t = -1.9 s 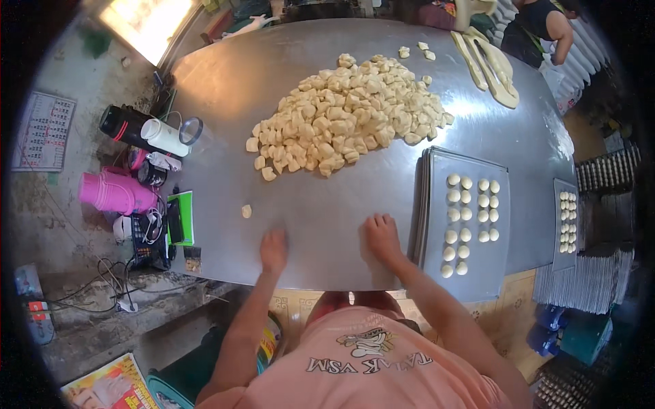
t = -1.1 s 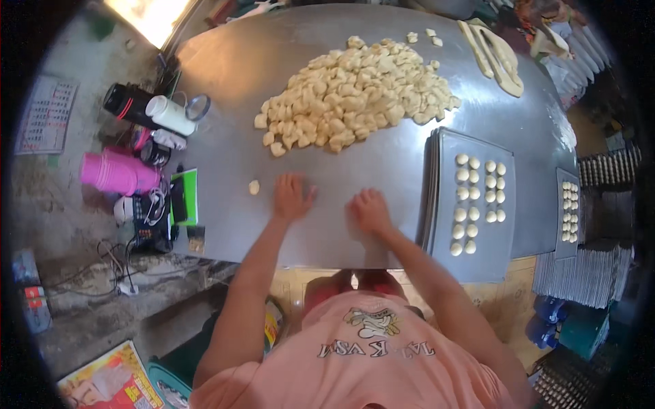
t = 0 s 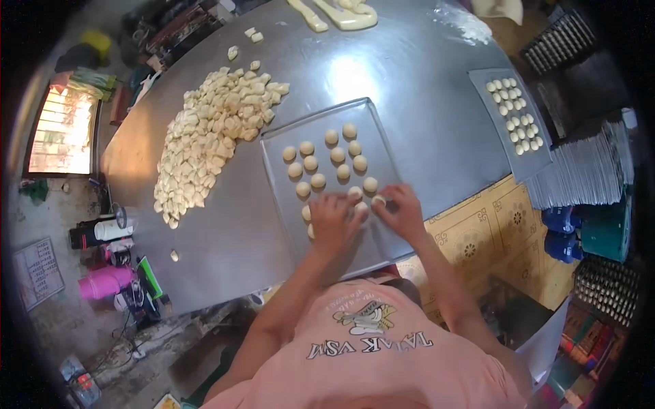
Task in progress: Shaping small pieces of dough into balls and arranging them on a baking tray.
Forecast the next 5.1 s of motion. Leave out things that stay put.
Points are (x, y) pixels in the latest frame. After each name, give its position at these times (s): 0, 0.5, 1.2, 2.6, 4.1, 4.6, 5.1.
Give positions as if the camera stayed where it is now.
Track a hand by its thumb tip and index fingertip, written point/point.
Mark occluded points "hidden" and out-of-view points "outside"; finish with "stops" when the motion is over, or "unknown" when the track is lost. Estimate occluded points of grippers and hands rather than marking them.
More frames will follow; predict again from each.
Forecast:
left hand: (363, 209)/(362, 202) (321, 187)/(316, 181) (291, 326)/(295, 323) (303, 307)/(306, 311) (269, 302)/(266, 299) (290, 312)/(295, 305) (303, 302)/(304, 300)
right hand: (382, 203)/(383, 192) (386, 202)/(386, 195) (319, 318)/(318, 313) (331, 291)/(329, 292) (314, 311)/(310, 309) (313, 298)/(312, 292) (310, 298)/(307, 294)

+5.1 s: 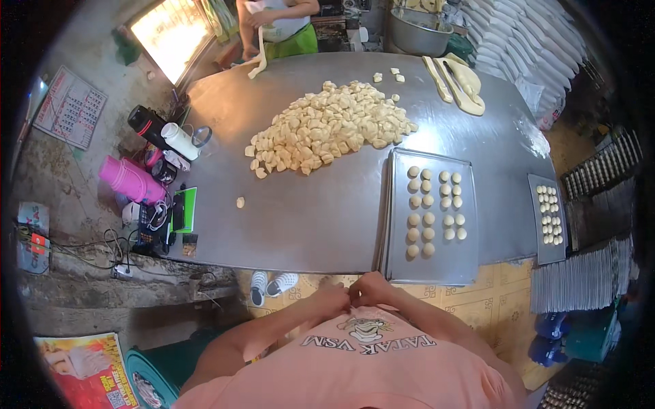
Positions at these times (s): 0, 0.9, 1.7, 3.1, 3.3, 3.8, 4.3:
left hand: (345, 306)/(345, 305) (329, 305)/(329, 304) (311, 326)/(313, 328) (351, 331)/(342, 332) (352, 334)/(343, 337) (344, 295)/(338, 297) (305, 170)/(298, 170)
right hand: (360, 302)/(358, 297) (407, 353)/(408, 350) (417, 335)/(416, 334) (446, 317)/(448, 319) (444, 309)/(444, 312) (450, 298)/(451, 297) (419, 247)/(421, 245)

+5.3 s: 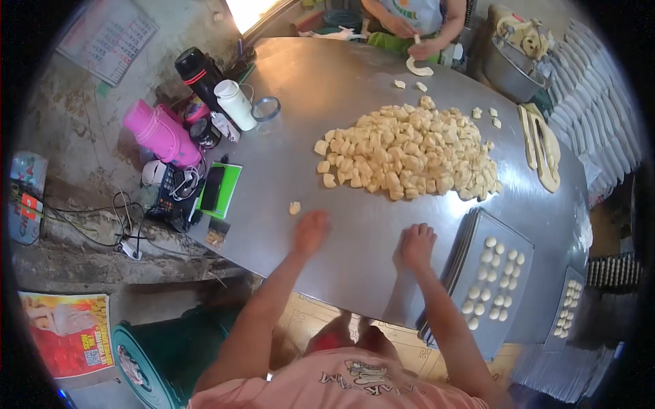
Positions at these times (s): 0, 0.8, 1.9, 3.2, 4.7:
metal baking tray: (491, 283) (491, 283) (491, 283) (483, 287) (543, 298)
left hand: (329, 230)/(328, 223) (327, 226)/(326, 224) (308, 250)/(304, 247) (427, 305)/(421, 298) (426, 157)/(421, 151)
right hand: (405, 240)/(410, 240) (371, 248)/(374, 244) (382, 272)/(386, 267) (489, 336)/(489, 334) (510, 357)/(502, 362)

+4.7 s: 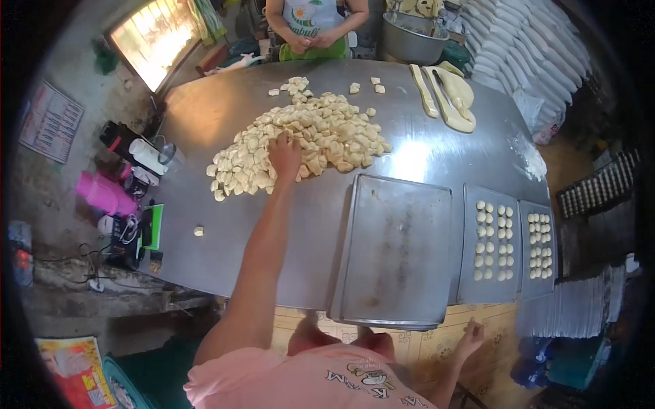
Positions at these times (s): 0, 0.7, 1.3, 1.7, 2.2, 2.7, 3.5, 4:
left hand: (301, 144)/(296, 141) (252, 269)/(254, 264) (231, 248)/(231, 245) (230, 244)/(230, 242) (228, 259)/(227, 258) (233, 269)/(231, 268) (243, 233)/(235, 222) (330, 216)/(329, 208)
right hand: (476, 318)/(470, 326) (291, 158)/(297, 149) (307, 232)/(313, 228) (298, 236)/(300, 232) (305, 240)/(306, 235) (307, 247)/(307, 242) (286, 225)/(290, 224) (370, 219)/(368, 208)

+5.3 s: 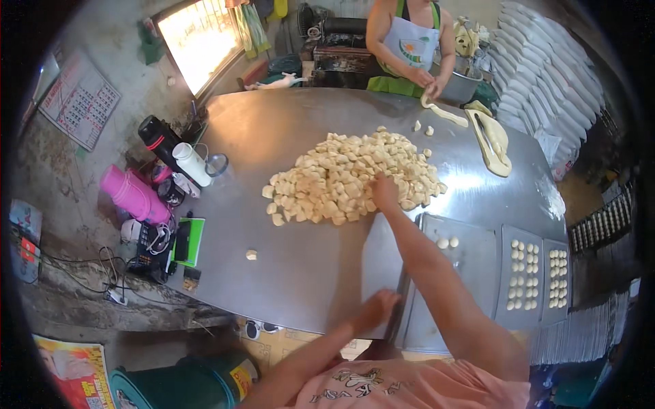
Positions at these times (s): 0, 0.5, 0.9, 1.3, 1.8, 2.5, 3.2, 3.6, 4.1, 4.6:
dough ball: hidden hidden hidden hidden hidden hidden hidden hidden (297, 268) (436, 266)
dough ball: hidden hidden hidden hidden hidden hidden hidden hidden (360, 279) (445, 267)
left hand: (392, 303)/(398, 296) (292, 280)/(287, 274) (313, 240)/(313, 238) (306, 278)/(304, 275) (294, 265)/(291, 264) (283, 290)/(280, 291) (279, 267)/(279, 264) (290, 285)/(286, 280) (303, 277)/(302, 266) (429, 263)/(430, 254)
right hand: (374, 182)/(378, 177) (356, 264)/(360, 262) (342, 251)/(344, 249) (355, 269)/(358, 265) (340, 269)/(341, 262) (348, 301)/(349, 294) (320, 285)/(320, 277) (321, 298)/(319, 293) (362, 285)/(359, 278) (445, 262)/(446, 253)

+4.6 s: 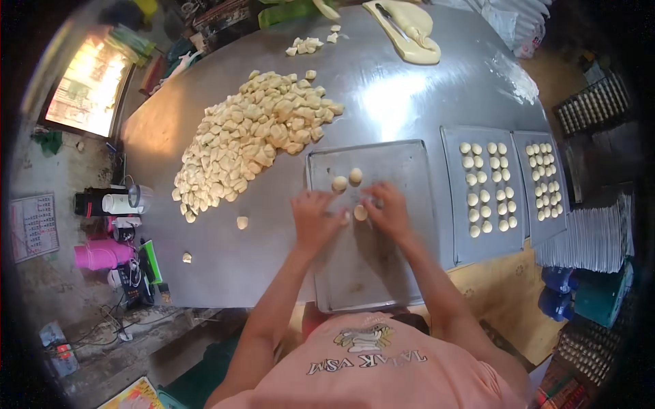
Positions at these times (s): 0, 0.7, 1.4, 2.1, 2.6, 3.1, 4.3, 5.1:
dough ball: (345, 215) (342, 218) (345, 208) (347, 198) stops
small dough piece: (243, 222) (243, 222) hidden hidden hidden hidden hidden (216, 259)
left hand: (343, 208)/(340, 198) (346, 228)/(343, 214) (256, 224)/(251, 219) (232, 279)/(221, 271) (250, 274)/(248, 271) (246, 274)/(243, 270) (238, 241)/(237, 239) (235, 258)/(232, 248)
right hand: (368, 199)/(366, 189) (364, 224)/(358, 211) (341, 201)/(339, 191) (308, 210)/(311, 206) (295, 247)/(298, 242) (296, 254)/(295, 248) (269, 245)/(267, 240) (289, 251)/(283, 244)

